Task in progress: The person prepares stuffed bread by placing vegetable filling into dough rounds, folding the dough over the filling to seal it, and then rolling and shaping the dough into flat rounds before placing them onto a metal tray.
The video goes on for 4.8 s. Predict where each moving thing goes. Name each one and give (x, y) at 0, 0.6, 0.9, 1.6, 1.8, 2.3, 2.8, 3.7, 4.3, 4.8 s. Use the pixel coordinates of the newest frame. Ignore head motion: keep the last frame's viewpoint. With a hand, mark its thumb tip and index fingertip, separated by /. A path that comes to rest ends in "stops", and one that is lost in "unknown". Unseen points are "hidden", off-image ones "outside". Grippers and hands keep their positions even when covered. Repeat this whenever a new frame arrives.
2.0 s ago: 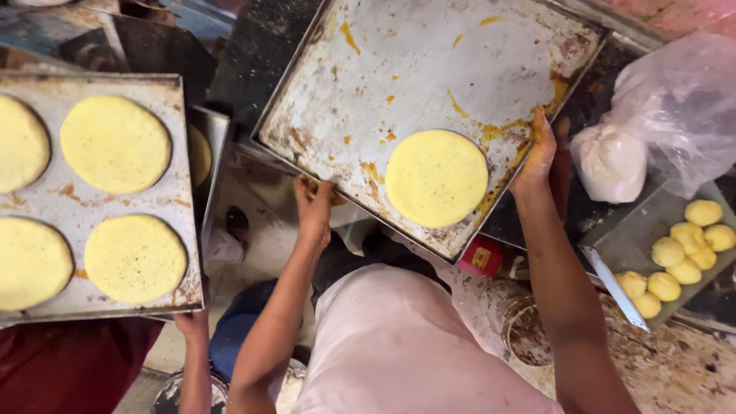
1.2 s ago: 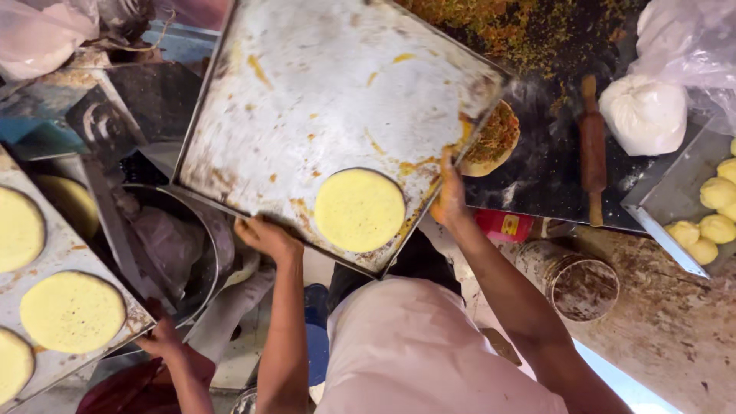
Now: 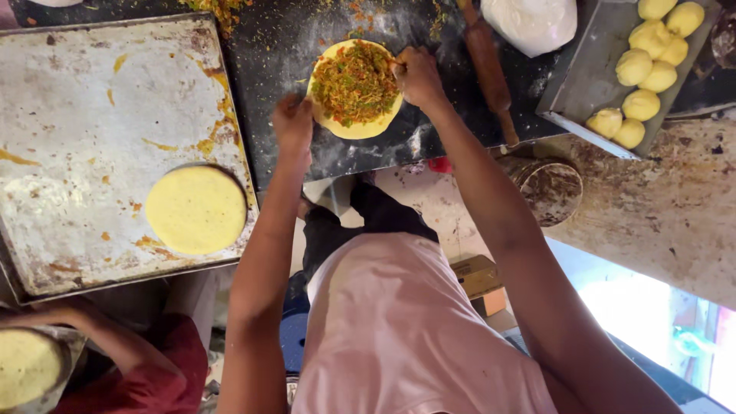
yellow dough round with vegetable filling: (355, 89) (365, 97) (347, 91) (324, 92) (323, 92) (311, 95) (306, 86) (307, 84) (312, 89) (320, 89)
left hand: (304, 101)/(301, 99) (326, 92)/(329, 88) (300, 86)/(302, 81) (316, 86)/(313, 82) (317, 86)/(315, 77) (316, 97)/(308, 86) (314, 95)/(306, 86) (309, 94)/(302, 88) (310, 94)/(303, 89) (313, 93)/(307, 82)
right hand: (392, 65)/(398, 62) (394, 72)/(390, 67) (393, 70)/(387, 65) (337, 84)/(332, 77) (329, 89)/(325, 83) (345, 90)/(319, 85) (317, 49)/(317, 46) (317, 32)/(286, 32) (304, 70)/(297, 73) (328, 58)/(307, 57)

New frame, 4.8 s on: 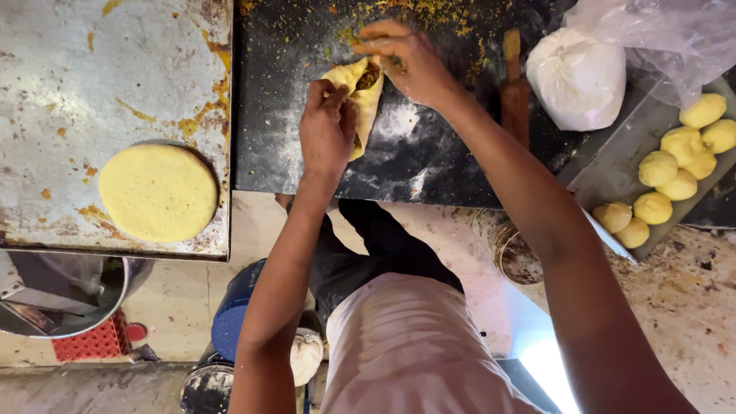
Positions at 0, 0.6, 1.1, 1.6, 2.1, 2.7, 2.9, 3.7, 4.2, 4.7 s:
yellow dough round with vegetable filling: (358, 103) (355, 112) (359, 113) (361, 108) (374, 112) (367, 123) (360, 132) (387, 131) stops
left hand: (347, 103)/(345, 87) (345, 98)/(344, 81) (351, 102)/(353, 85) (359, 94)/(360, 80) (362, 94)/(367, 85) (349, 119)/(367, 73) (351, 144)/(332, 92) (371, 132)/(373, 100) (380, 131)/(392, 92) (381, 130)/(395, 114)
right hand: (377, 65)/(354, 57) (381, 91)/(359, 82) (381, 104)/(369, 71) (379, 91)/(368, 79) (365, 113)/(374, 93) (363, 108)/(356, 98) (358, 126)/(343, 119) (432, 111)/(439, 88) (404, 124)/(400, 112) (419, 144)/(422, 125)

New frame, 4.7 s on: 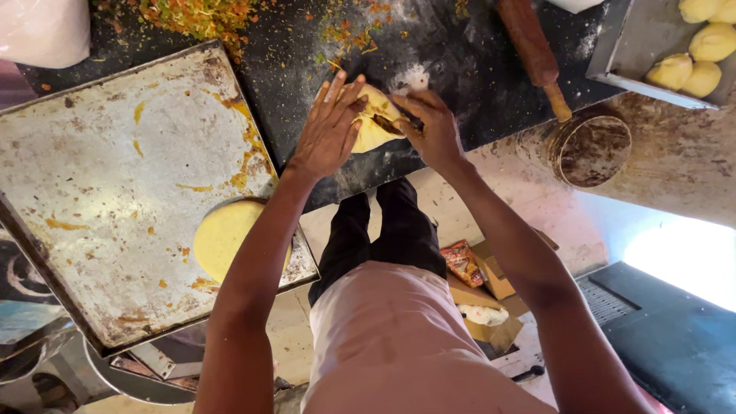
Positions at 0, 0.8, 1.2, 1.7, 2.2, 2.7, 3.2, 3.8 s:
yellow dough round with vegetable filling: (368, 117) (363, 116) (359, 114) (357, 114) (354, 117) (357, 110) (354, 114) (297, 143)
left hand: (358, 119)/(365, 97) (355, 121)/(365, 99) (353, 120)/(364, 94) (352, 112)/(341, 72) (335, 121)/(295, 80) (328, 115)/(301, 75) (335, 126)/(311, 81) (264, 143)/(288, 122)
right hand: (401, 113)/(393, 94) (393, 132)/(395, 113) (369, 121)/(374, 105) (363, 112)/(361, 102) (351, 115)/(353, 97) (354, 106)/(350, 97) (356, 91)/(359, 80) (336, 131)/(320, 99)

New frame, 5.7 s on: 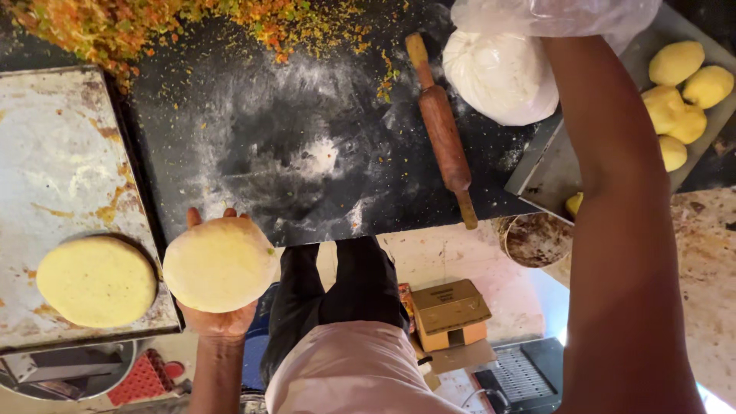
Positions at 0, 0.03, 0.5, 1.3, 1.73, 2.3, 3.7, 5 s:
yellow dough round with vegetable filling: (220, 265) (220, 264) (164, 265) (250, 208) (238, 218) (250, 218) (241, 213) (214, 207)
left hand: (173, 256)/(193, 211) (171, 258)/(192, 212) (119, 274)/(131, 235) (187, 212)/(210, 185) (152, 237)/(201, 192) (198, 264)/(214, 222) (162, 286)/(200, 229) (85, 212)/(162, 166)

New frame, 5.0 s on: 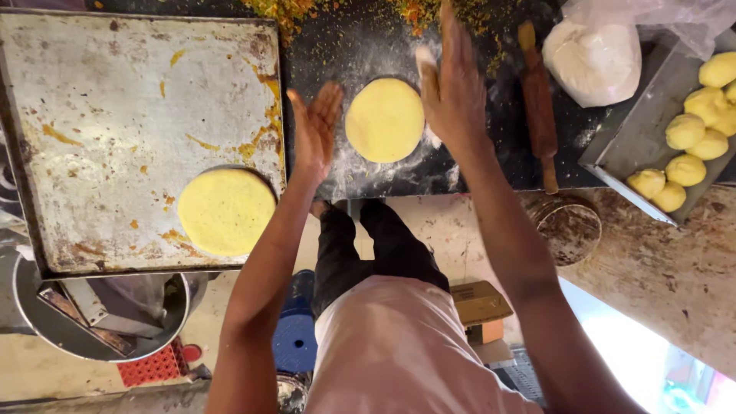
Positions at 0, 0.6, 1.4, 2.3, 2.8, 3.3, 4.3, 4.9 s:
yellow dough round with vegetable filling: (384, 120) (387, 124) (370, 118) (368, 136) (372, 130) (382, 128) (363, 127) (353, 126)
left hand: (289, 99)/(332, 87) (303, 94)/(347, 78) (305, 159)/(324, 124) (327, 192)/(333, 162) (339, 181)/(348, 159) (293, 140)/(323, 117) (274, 145)/(308, 114) (288, 186)/(311, 146)
right hand: (424, 70)/(450, 27) (410, 107)/(435, 71) (384, 89)/(397, 48) (342, 100)/(352, 37) (355, 106)/(355, 63) (370, 91)/(391, 33) (344, 98)/(356, 45) (300, 70)/(309, 18)

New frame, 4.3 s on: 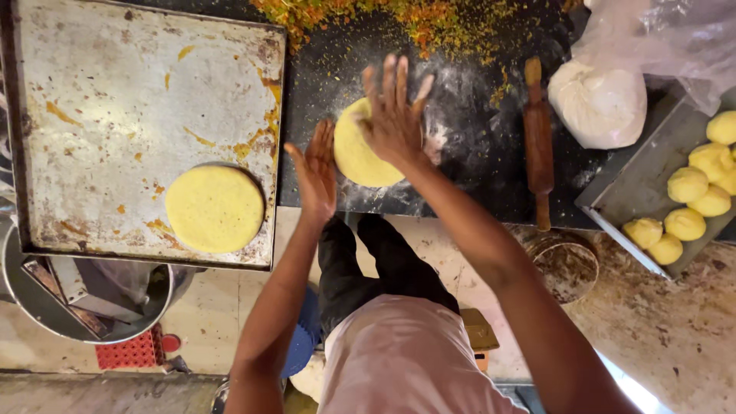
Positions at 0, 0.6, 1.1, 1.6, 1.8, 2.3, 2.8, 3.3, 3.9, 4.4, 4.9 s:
yellow dough round with vegetable filling: (374, 141) (365, 140) (370, 133) (368, 141) (369, 140) (373, 143) (372, 137) (380, 139) (342, 209) (119, 220) (137, 217)
left hand: (284, 150)/(321, 123) (293, 192)/(320, 154) (273, 150)/(305, 117) (283, 180)/(319, 146) (297, 193)/(327, 159) (302, 205)/(332, 171) (307, 217)/(330, 186) (333, 206)/(314, 197) (330, 237)/(325, 216) (100, 263)/(87, 255) (188, 249)/(150, 236)
right hand: (358, 112)/(375, 62) (318, 81)/(333, 33) (300, 91)/(311, 45) (354, 105)/(369, 60) (342, 117)/(356, 70) (330, 116)/(331, 73) (370, 83)/(387, 36) (386, 121)/(387, 107) (346, 191)/(329, 173) (131, 198)/(116, 181) (222, 185)/(195, 158)

